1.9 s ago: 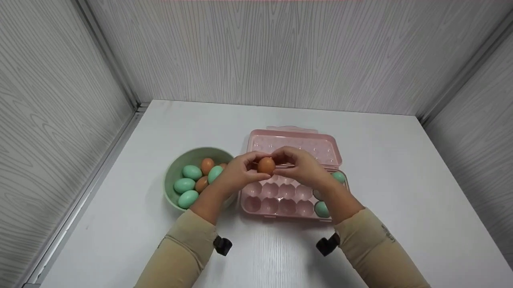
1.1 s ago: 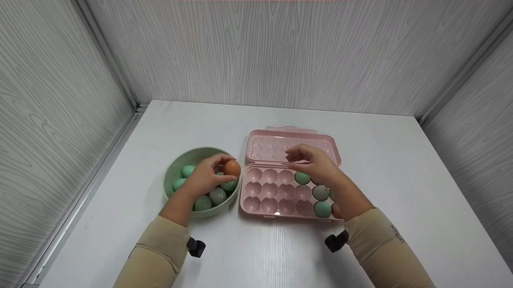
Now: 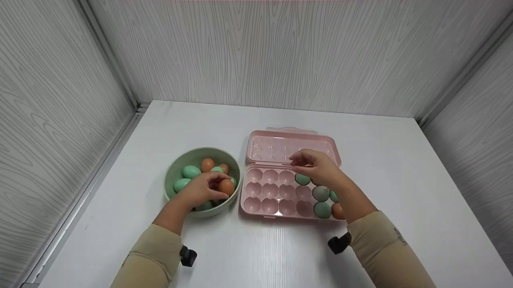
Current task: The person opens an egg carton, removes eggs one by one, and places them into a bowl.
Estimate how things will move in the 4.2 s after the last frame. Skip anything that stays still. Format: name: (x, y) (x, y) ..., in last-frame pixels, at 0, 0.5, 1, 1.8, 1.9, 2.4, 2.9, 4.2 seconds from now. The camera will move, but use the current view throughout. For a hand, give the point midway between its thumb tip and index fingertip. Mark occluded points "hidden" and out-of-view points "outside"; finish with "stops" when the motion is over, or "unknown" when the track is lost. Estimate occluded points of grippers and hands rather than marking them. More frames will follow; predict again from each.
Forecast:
green egg: (302, 178) (302, 178) (302, 178) (302, 178) (302, 178) (302, 178) (301, 175) (302, 166)
left hand: (227, 184) (224, 182) (219, 178) (227, 168) (229, 168) (232, 167) (234, 168) (242, 168)
right hand: (287, 162) (286, 162) (290, 161) (303, 160) (305, 161) (305, 166) (299, 171) (298, 163)

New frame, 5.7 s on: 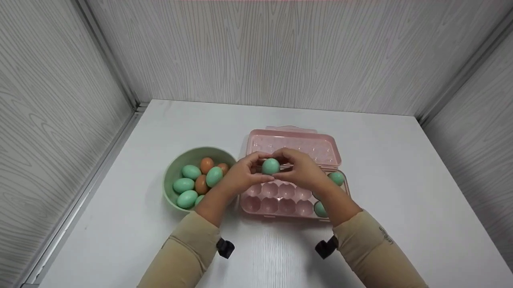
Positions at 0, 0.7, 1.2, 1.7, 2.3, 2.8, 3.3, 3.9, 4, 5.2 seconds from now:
green egg: (270, 166) (263, 166) (235, 159) (210, 158) (202, 161) (202, 165) stops
left hand: (271, 163) (263, 162) (235, 154) (212, 154) (202, 157) (201, 159) (200, 160) (196, 157) (196, 155) (230, 155)
right hand: (265, 164) (264, 163) (273, 161) (277, 160) (284, 158) (290, 157) (291, 158) (293, 157) (294, 157) (319, 193)

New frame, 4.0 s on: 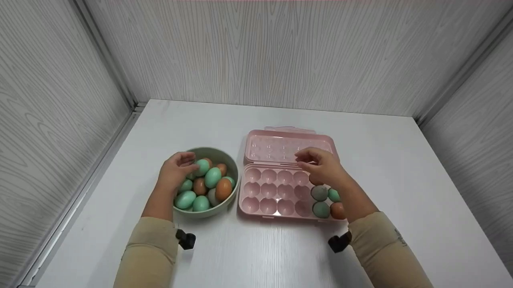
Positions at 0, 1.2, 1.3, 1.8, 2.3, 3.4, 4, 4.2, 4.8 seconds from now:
green egg: (321, 210) (321, 210) (321, 210) (320, 209) (321, 209) (302, 178) (285, 175) (282, 174) (278, 173)
left hand: (194, 155) (228, 155) (230, 157) (235, 159) (238, 161) (265, 169) (280, 172) stops
right hand: (293, 157) (318, 194) (318, 198) (316, 207) (315, 206) (299, 173) (280, 171) (279, 170) (275, 169)

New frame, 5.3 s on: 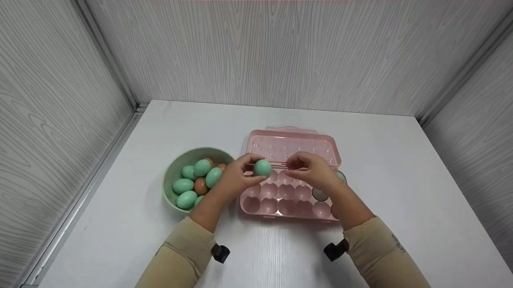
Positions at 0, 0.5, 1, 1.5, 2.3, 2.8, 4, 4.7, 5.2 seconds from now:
green egg: (262, 168) (232, 166) (216, 174) (210, 182) (207, 190) stops
left hand: (263, 164) (232, 162) (216, 170) (209, 178) (207, 185) (204, 179) (224, 165) (237, 166) (246, 168)
right hand: (282, 166) (287, 165) (290, 164) (293, 163) (294, 164) (296, 165) (321, 171) (320, 184) (316, 187)

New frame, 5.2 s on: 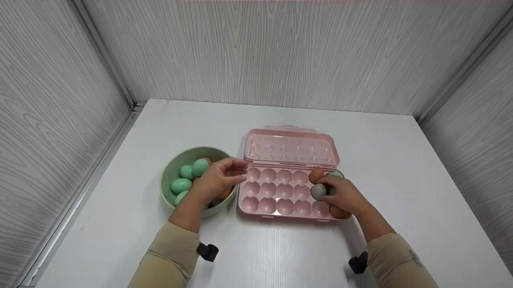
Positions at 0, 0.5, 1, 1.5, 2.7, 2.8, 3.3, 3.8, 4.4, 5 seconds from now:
gray egg: (318, 191) (319, 191) (314, 177) (295, 170) (275, 169) (273, 169) (257, 167) (222, 158) (200, 164) (195, 173)
left hand: (244, 167) (249, 169) (257, 171) (271, 172) (276, 166) (275, 166) (258, 163) (223, 155) (202, 160) (195, 169)
right hand: (315, 187) (314, 186) (310, 173) (290, 167) (274, 165) (275, 165) (283, 161) (288, 160) stops

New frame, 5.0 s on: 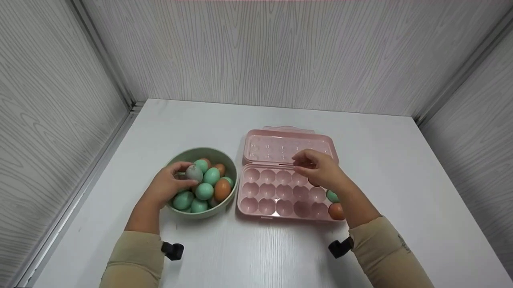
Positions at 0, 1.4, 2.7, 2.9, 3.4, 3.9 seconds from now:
gray egg: (193, 174) (185, 185) stops
left hand: (194, 170) (189, 172) (200, 158) (209, 156) (224, 158) (231, 161)
right hand: (290, 161) (290, 163) (307, 163) (313, 165) (316, 168) (311, 172)

